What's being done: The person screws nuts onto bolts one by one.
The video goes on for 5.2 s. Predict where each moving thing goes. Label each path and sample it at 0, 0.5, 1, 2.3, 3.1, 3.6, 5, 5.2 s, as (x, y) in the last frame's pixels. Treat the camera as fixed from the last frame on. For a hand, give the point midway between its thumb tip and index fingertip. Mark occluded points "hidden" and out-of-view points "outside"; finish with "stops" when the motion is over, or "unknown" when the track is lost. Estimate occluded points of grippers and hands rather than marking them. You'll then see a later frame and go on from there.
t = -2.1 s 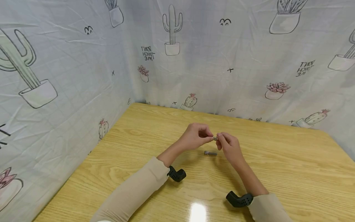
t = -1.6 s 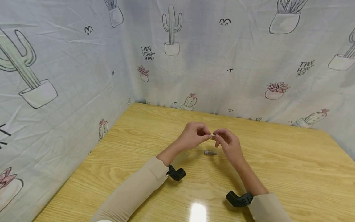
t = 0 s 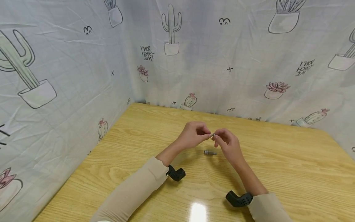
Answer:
right hand: (213, 137) (216, 140) (213, 135) (213, 138) (217, 143) (213, 138) (215, 138) (216, 140)

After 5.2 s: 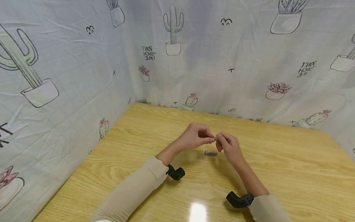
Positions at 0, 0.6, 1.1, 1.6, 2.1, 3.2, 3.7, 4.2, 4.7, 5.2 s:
right hand: (217, 141) (214, 139) (216, 142) (214, 137) (213, 139) (213, 140) (216, 141) (212, 136) (215, 140) (213, 137)

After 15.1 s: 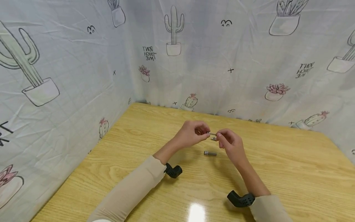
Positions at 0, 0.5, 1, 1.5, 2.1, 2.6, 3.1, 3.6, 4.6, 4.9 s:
small silver bolt with nut: (212, 134) (212, 135) (213, 135) (212, 139) (212, 145) (211, 146) stops
left hand: (209, 136) (209, 137) (209, 137) (209, 141) (208, 146) (207, 147) (206, 147) (206, 148) (210, 139) (211, 140)
right hand: (216, 136) (215, 137) (215, 138) (214, 141) (213, 146) (212, 148) (212, 149) (213, 148) (232, 142) (232, 142)

